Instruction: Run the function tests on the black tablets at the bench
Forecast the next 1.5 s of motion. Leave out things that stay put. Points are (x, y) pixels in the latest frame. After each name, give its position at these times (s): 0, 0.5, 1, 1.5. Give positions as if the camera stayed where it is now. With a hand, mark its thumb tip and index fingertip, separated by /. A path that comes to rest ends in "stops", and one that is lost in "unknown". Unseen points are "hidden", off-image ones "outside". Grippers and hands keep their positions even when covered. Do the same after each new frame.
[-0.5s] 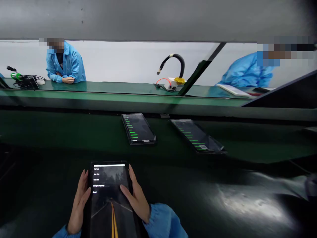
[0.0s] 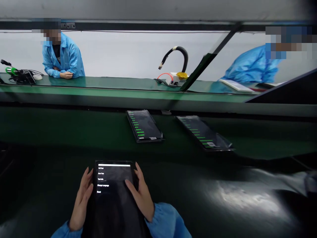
left hand: (90, 182)/(87, 168) (91, 184)/(87, 173) (96, 188)/(90, 175) (96, 203)/(95, 183)
right hand: (129, 178)/(137, 163) (130, 168)/(133, 160) (130, 168)/(130, 158) (131, 164)/(126, 162)

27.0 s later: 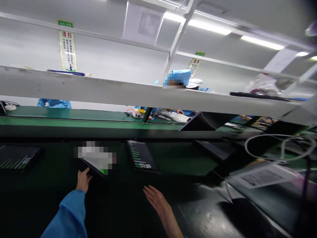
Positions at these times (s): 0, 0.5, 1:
black tablet: (95, 164) (106, 224) outside
left hand: (88, 166)/(87, 165) (72, 218)/(71, 204) outside/(71, 229)
right hand: (160, 192)/(150, 186) (130, 190)/(118, 183) (113, 208)/(110, 212)

